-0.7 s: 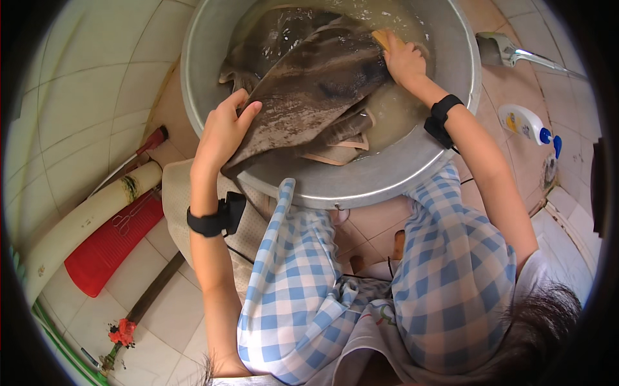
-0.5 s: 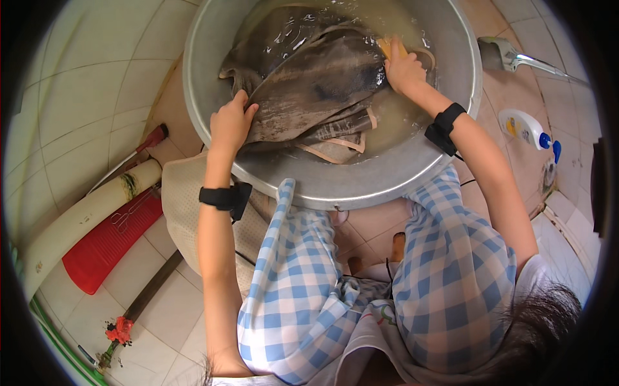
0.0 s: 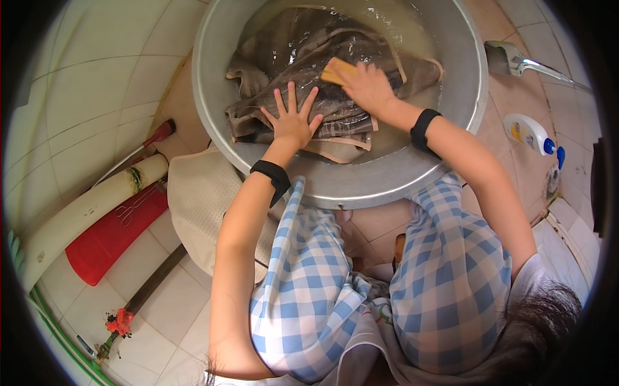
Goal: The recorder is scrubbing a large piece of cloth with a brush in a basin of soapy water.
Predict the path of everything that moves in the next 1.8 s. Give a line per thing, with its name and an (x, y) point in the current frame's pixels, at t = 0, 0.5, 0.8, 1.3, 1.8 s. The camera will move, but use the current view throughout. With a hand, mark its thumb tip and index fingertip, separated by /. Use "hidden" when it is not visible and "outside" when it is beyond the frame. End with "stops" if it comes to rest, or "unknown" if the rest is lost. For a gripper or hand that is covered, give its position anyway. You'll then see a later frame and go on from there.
yellow scrub brush: (340, 72) (344, 55) (328, 62) (372, 48) (373, 55)
right hand: (348, 85)/(333, 60) (351, 71)/(343, 44) (340, 69)/(319, 50) (377, 65)/(364, 36) (381, 75)/(367, 43)

